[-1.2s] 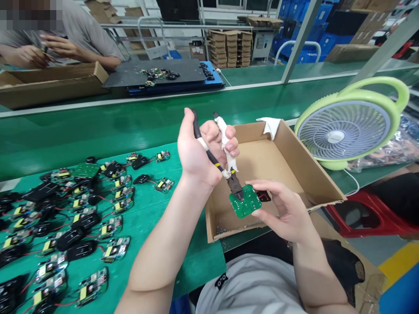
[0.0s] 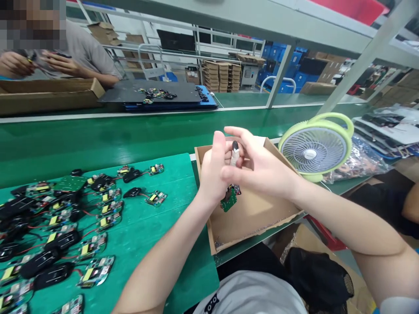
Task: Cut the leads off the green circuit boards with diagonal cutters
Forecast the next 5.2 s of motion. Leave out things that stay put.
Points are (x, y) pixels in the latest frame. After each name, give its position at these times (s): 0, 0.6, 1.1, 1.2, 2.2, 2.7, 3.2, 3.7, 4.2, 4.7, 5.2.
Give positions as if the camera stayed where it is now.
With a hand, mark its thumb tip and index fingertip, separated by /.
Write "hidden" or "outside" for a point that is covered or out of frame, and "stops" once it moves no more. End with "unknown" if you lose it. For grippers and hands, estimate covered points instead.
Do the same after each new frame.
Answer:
diagonal cutters with taped handles: (234, 161) (228, 159) (217, 162) (208, 159) (187, 162) (200, 166) (202, 169) (206, 172) (213, 175) (216, 176) (219, 176)
green circuit board with wired black plug: (228, 200) (224, 196) (216, 191) (213, 191) (241, 200) (247, 209) (251, 215) (251, 222) (250, 226) (245, 224) (241, 221)
left hand: (216, 122)/(235, 158) (219, 127)/(231, 164) (177, 112)/(219, 133) (169, 110)/(209, 129) (118, 110)/(165, 140) (160, 119)/(180, 147) (166, 128)/(180, 146) (172, 129)/(184, 150) (186, 132)/(197, 155) (193, 131)/(203, 154) (196, 131)/(207, 154)
right hand: (210, 171)/(219, 131) (198, 160)/(212, 150) (215, 145)/(220, 121) (227, 155)/(225, 140) (245, 213)/(235, 195) (254, 224)/(240, 199) (259, 227)/(240, 203) (262, 235)/(239, 208) (260, 241)/(240, 211) (250, 238)/(238, 207) (246, 233)/(236, 206)

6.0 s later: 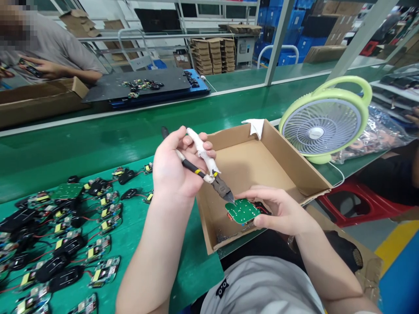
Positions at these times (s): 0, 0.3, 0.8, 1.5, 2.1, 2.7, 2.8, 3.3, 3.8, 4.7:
green circuit board with wired black plug: (242, 211) (243, 213) (245, 204) (244, 190) stops
left hand: (184, 127)/(184, 145) (177, 132)/(183, 144) (167, 130)/(176, 144) (160, 130)/(185, 149) (159, 132)/(193, 141) (173, 139)/(184, 157) (172, 139)/(182, 156) (158, 133)/(178, 151) (174, 135)/(191, 144) (175, 133)/(190, 157)
right hand: (249, 224)/(234, 200) (251, 224)/(235, 201) (247, 220)/(241, 191) (244, 201)/(247, 180) (244, 196)/(249, 178) (244, 196)/(248, 179) (244, 197)/(248, 180) (245, 196)/(248, 180) (243, 196)/(248, 180) (241, 197)/(247, 180)

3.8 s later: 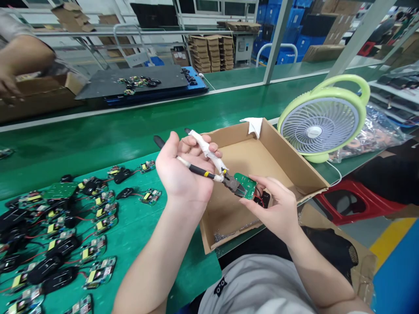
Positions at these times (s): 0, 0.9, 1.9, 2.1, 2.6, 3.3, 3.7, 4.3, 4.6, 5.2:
diagonal cutters with taped handles: (206, 166) (206, 166) (198, 164) (197, 164) (201, 164) (205, 163) (206, 163) (206, 164) (209, 166) (210, 167)
green circuit board with wired black plug: (244, 187) (243, 187) (244, 188) (242, 190) (238, 193) (239, 192) (238, 192) (239, 191) (241, 188) (241, 188)
left hand: (171, 133)/(188, 142) (172, 131)/(187, 155) (167, 133)/(178, 143) (164, 133)/(174, 142) (174, 134)/(182, 146) (171, 135)/(190, 151) (171, 136)/(190, 153) (171, 136)/(188, 156) (171, 140)/(195, 161) (163, 141)/(197, 166)
right hand: (241, 195)/(246, 179) (239, 196)/(245, 179) (243, 195)/(244, 185) (240, 197)/(241, 187) (236, 204)/(241, 189) (235, 207)/(244, 186) (234, 205)/(244, 186) (235, 206)/(245, 186) (235, 201)/(248, 185) (234, 203)/(248, 185)

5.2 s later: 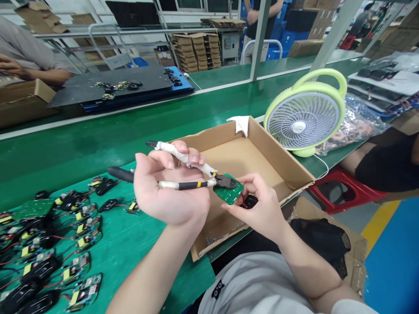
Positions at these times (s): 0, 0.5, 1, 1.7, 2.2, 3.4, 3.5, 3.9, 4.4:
diagonal cutters with taped handles: (190, 173) (183, 174) (193, 171) (195, 170) (191, 171) (182, 170) (190, 172) (197, 173) (199, 171)
green circuit board with wired black plug: (228, 189) (227, 191) (225, 195) (225, 194) (228, 196) (229, 213) (230, 216) (230, 222) (229, 219)
left hand: (133, 149)/(173, 173) (122, 134)/(169, 182) (150, 136)/(176, 170) (154, 143)/(171, 168) (145, 144)/(166, 170) (129, 129)/(151, 154) (146, 129)/(163, 154) (165, 129)/(175, 153) (172, 131)/(177, 152)
right hand: (222, 205)/(235, 186) (224, 205)/(234, 186) (223, 209)/(231, 187) (225, 207)/(243, 183) (228, 208)/(247, 191) (232, 234)/(226, 195) (237, 238)/(226, 197) (240, 241)/(226, 202) (238, 237)/(224, 195)

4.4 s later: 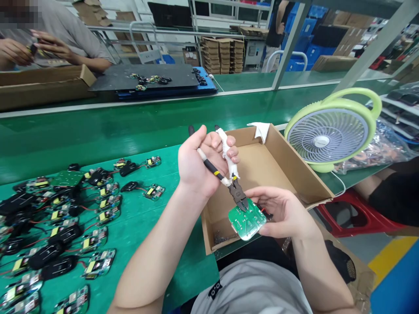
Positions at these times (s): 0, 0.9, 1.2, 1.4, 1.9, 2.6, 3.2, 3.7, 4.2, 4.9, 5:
diagonal cutters with taped handles: (223, 169) (227, 173) (229, 174) (227, 173) (222, 174) (214, 166) (222, 172) (226, 173) (221, 174) (212, 169) (211, 168)
green circuit board with wired black plug: (247, 220) (250, 223) (251, 224) (249, 224) (246, 223) (252, 212) (249, 217) (246, 217) (247, 209) (244, 201) (245, 200)
left hand: (204, 127)/(209, 148) (209, 132)/(215, 153) (212, 133)/(216, 153) (213, 134)/(216, 153) (200, 133)/(201, 155) (192, 134)/(195, 146) (203, 135)/(207, 151) (209, 134)/(214, 153) (193, 133)/(205, 160) (179, 128)/(195, 156) (173, 127)/(198, 151)
right hand: (255, 239)/(244, 196) (257, 240)/(253, 198) (258, 240)/(255, 199) (256, 240)/(255, 199) (254, 240)/(250, 202) (262, 229)/(248, 197) (258, 235)/(247, 201) (253, 236)/(253, 191) (247, 227)/(264, 193) (244, 215)/(258, 188) (245, 214)/(260, 187)

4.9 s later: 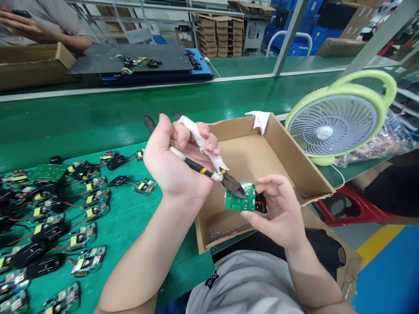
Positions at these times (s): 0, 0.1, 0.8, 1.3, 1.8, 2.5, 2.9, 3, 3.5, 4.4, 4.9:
green circuit board with wired black plug: (240, 197) (242, 196) (242, 194) (243, 194) (243, 193) (243, 190) (244, 192) (243, 191) stops
left hand: (163, 115)/(183, 149) (157, 114)/(185, 143) (167, 121)/(191, 153) (158, 122)/(184, 154) (163, 119)/(187, 155) (160, 121)/(186, 155) (163, 125)/(185, 158) (163, 124)/(182, 157) (156, 117)/(181, 151) (153, 120)/(185, 151) (167, 123)/(187, 154)
right hand: (240, 212)/(256, 184) (241, 211)/(258, 183) (240, 209)/(258, 185) (240, 208)/(258, 185) (241, 208)/(261, 185) (242, 206)/(262, 184) (241, 207)/(263, 186) (240, 208)/(261, 187) (241, 203)/(259, 183) stops

